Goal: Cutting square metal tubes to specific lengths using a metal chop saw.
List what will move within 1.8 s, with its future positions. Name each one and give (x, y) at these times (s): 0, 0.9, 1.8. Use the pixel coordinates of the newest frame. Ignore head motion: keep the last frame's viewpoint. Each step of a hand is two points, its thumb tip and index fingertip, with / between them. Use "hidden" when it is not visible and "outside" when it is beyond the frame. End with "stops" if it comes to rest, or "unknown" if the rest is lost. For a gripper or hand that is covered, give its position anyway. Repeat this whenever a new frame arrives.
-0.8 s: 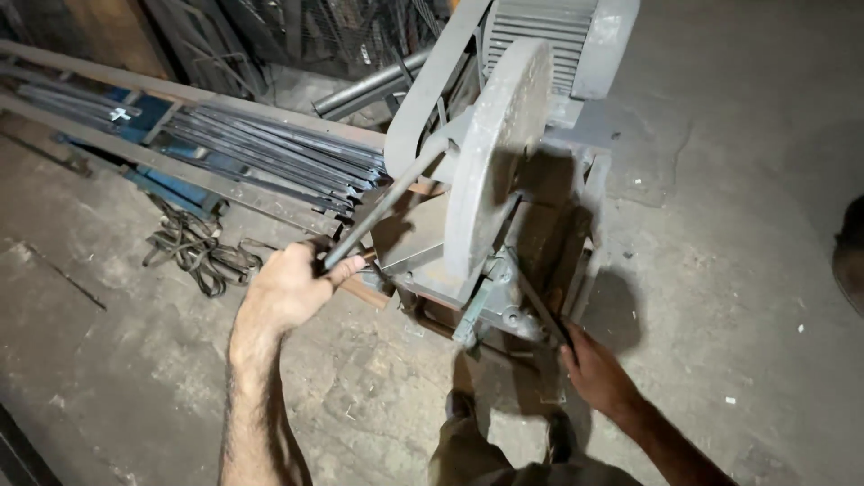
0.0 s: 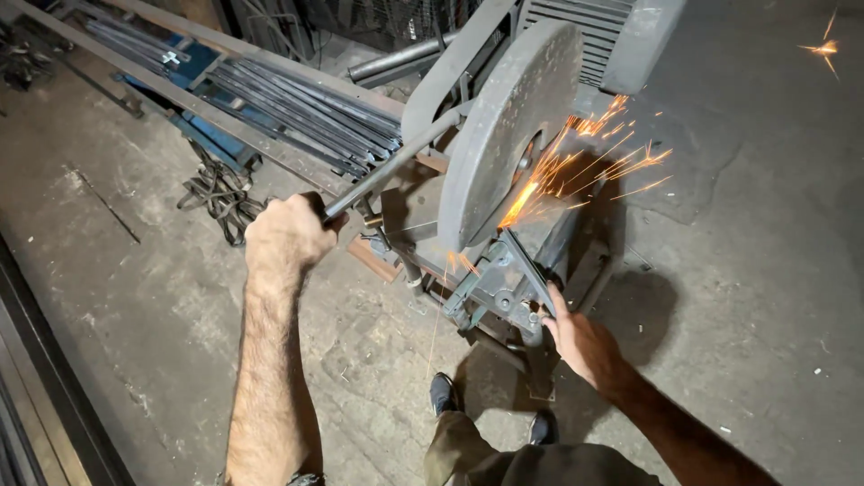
left hand: (350, 219)/(318, 219) (358, 210)/(323, 217) (367, 206)/(332, 209)

